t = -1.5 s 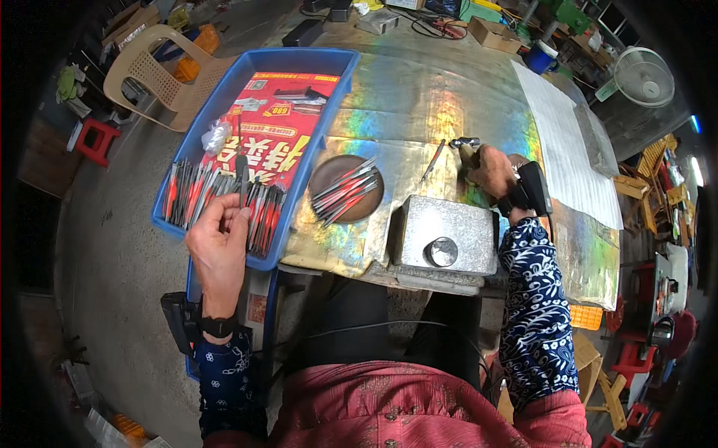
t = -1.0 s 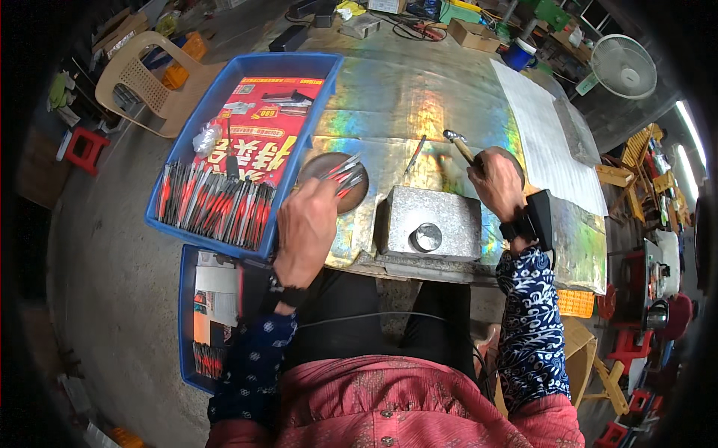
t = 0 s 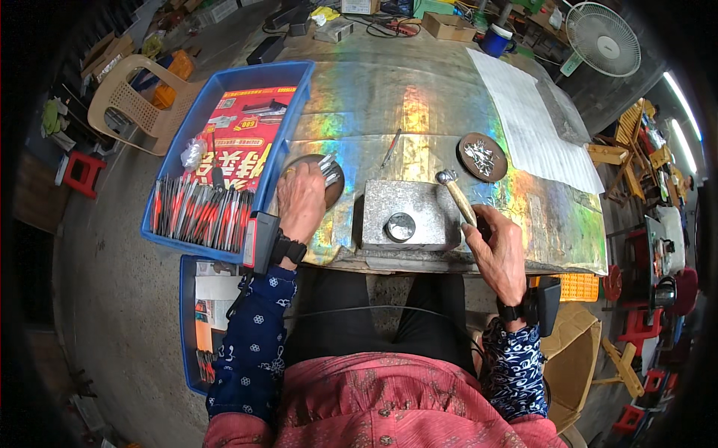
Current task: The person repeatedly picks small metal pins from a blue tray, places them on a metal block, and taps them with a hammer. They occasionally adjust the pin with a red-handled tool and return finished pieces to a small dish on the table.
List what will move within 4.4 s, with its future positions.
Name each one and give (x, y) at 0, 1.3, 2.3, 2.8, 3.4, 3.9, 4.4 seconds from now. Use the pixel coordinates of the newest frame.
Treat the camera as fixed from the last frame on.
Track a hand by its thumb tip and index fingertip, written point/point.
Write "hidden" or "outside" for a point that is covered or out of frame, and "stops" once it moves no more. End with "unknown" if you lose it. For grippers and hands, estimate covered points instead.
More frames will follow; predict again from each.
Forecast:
wooden-handled ball-peen hammer: (459, 199) (460, 204) (460, 211) (466, 209) (435, 207) (429, 214) (444, 208)
bunch of red and silver tweezers: (325, 171) (309, 156) (302, 169) (140, 280) (204, 354) (210, 364) (209, 363)
left hand: (311, 186)/(312, 174) (323, 162)/(312, 146) (320, 160)/(315, 158) (158, 240)/(167, 245) (210, 343)/(203, 346) (232, 354)/(220, 354) (238, 354)/(222, 357)
right hand: (470, 227)/(473, 213) (465, 235)/(471, 219) (463, 243)/(468, 224) (472, 234)/(476, 215) (446, 231)/(452, 208) (442, 238)/(447, 208) (457, 233)/(462, 211)

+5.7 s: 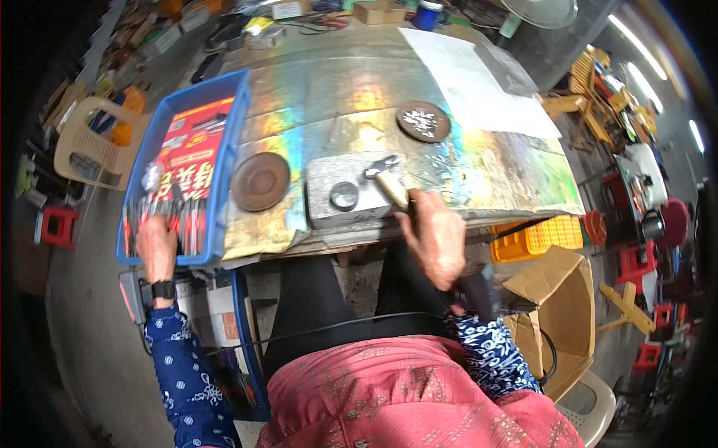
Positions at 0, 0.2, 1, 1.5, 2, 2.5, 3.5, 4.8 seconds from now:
red-handled tweezers: hidden hidden hidden (166, 193) (295, 181) (292, 188) (316, 221) (297, 190)
left hand: (165, 230)/(161, 227) (166, 227)/(160, 224) (147, 220)/(142, 215) (166, 200)/(160, 189) (305, 187)/(301, 177) (303, 192)/(300, 185) (321, 225)/(327, 215) (313, 197)/(315, 188)
right hand: (403, 215)/(411, 195) (390, 213)/(401, 194) (409, 206)/(411, 205) (398, 203)/(403, 202) (444, 197)/(445, 194) (408, 227)/(410, 218) (371, 244)/(371, 239) (385, 220)/(390, 212)

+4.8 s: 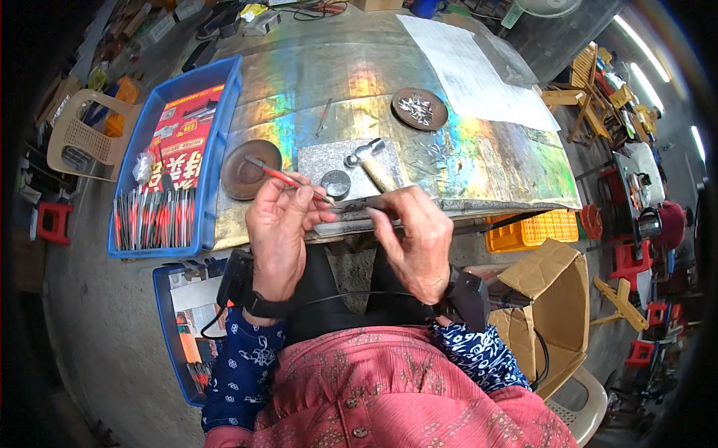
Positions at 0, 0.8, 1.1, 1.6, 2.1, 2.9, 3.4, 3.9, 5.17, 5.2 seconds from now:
wooden-handled ball-peen hammer: (379, 175) (379, 175) (379, 177) (406, 146) (411, 154) (460, 122) (401, 162) (401, 174) (381, 185) (381, 185)
red-handled tweezers: (287, 179) (304, 160) (312, 163) (337, 174) (339, 173) (341, 172) (339, 168) (265, 153) (253, 175) (253, 175)
left hand: (304, 186)/(306, 176) (322, 171)/(322, 167) (325, 174)/(325, 169) (336, 182)/(333, 173) (340, 184)/(335, 171) (339, 182)/(335, 172) (335, 179)/(333, 171) (286, 162)/(293, 158) (180, 208)/(180, 204) (173, 211)/(172, 209)
right hand: (377, 210)/(383, 202) (400, 219)/(403, 189) (400, 217)/(405, 187) (426, 190)/(432, 168) (458, 225)/(465, 185) (471, 204)/(478, 145) (437, 205)/(441, 179) (425, 198)/(428, 177) (397, 216)/(404, 182) (397, 216)/(404, 182)

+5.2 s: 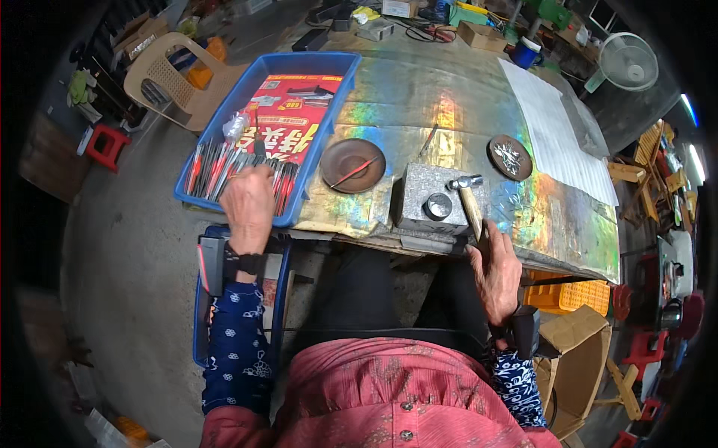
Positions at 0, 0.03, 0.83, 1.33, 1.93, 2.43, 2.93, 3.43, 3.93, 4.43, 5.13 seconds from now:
red-handled tweezers: hidden hidden hidden (336, 163) (400, 178) (404, 183) (415, 208) (412, 215) (414, 219) (410, 214) (415, 175)
left hand: (273, 176)/(273, 173) (263, 177)/(262, 175) (247, 177)/(242, 172) (338, 168)/(342, 160) (411, 189)/(409, 183) (410, 193)/(409, 184) (425, 219)/(432, 208) (416, 223)/(425, 213) (420, 226)/(429, 215) (422, 225)/(425, 215) (426, 189)/(427, 183)
right hand: (475, 249)/(489, 220) (475, 248)/(489, 220) (518, 236)/(522, 229) (509, 231)/(511, 231) (512, 226)/(517, 224) (515, 228)/(515, 216) (464, 250)/(463, 241) (453, 256)/(454, 250) (454, 253)/(456, 254) (445, 249)/(453, 248) (472, 249)/(486, 225)

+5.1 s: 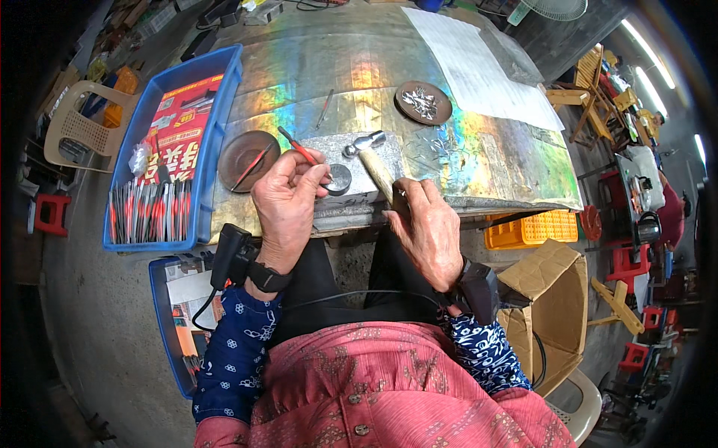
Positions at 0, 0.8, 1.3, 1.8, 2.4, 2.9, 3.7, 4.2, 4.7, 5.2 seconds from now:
wooden-handled ball-peen hammer: (379, 175) (382, 170) (410, 163) (392, 156) (397, 154) (404, 161) (382, 165) stops
red-handled tweezers: (304, 153) (335, 169) (340, 169) (342, 167) (343, 167) (285, 146) (261, 156) (250, 168) stops
left hand: (320, 165)/(320, 158) (335, 177)/(334, 165) (338, 177)/(338, 164) (338, 176)/(337, 165) (338, 177)/(336, 166) (294, 168)/(291, 154) (248, 170)/(250, 170) (133, 207)/(130, 199) (124, 211)/(109, 207) (144, 203)/(114, 196)
right hand: (394, 214)/(402, 184) (397, 203)/(405, 178) (440, 216)/(448, 182) (432, 204)/(434, 165) (441, 210)/(440, 179) (430, 193)/(436, 169) (401, 200)/(409, 173) stops

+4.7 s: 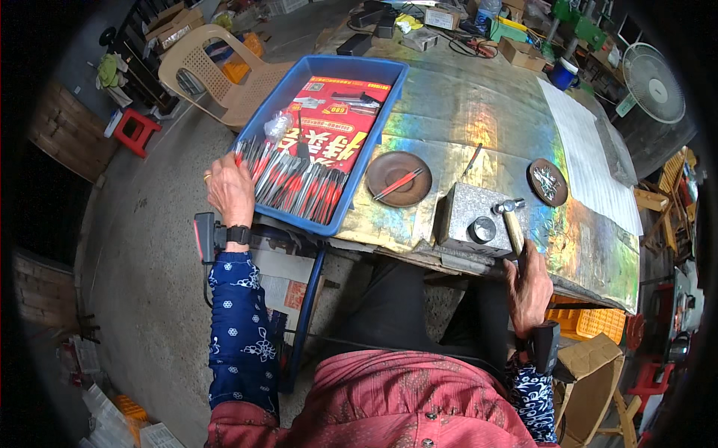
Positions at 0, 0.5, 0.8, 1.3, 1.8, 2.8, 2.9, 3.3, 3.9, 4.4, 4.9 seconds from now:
bunch of dark and red tweezers: (252, 157) (257, 157) (256, 154) (252, 154) (248, 152) (310, 156) (321, 166) (324, 177) (324, 181) hidden hidden
black-handled tweezers: hidden hidden hidden hidden hidden hidden hidden hidden hidden (335, 184) (442, 205)
left hand: (244, 166)/(229, 154) (268, 168)/(236, 147) (264, 166)/(232, 142) (257, 164)/(231, 143) (257, 162)/(234, 141) (325, 171)/(302, 148) (334, 179)/(308, 154) (335, 191)/(308, 158) (312, 184)/(307, 176) (337, 172)/(337, 164) (444, 198)/(444, 186)
right hand: (511, 263)/(529, 239) (511, 264)/(529, 239) (510, 262)/(529, 238) (509, 263)/(528, 238) (509, 262)/(527, 237) (508, 264)/(527, 237) (508, 264)/(527, 237) (508, 265)/(527, 237) (509, 265)/(528, 237) (526, 257)/(535, 246) (556, 256)/(559, 251)

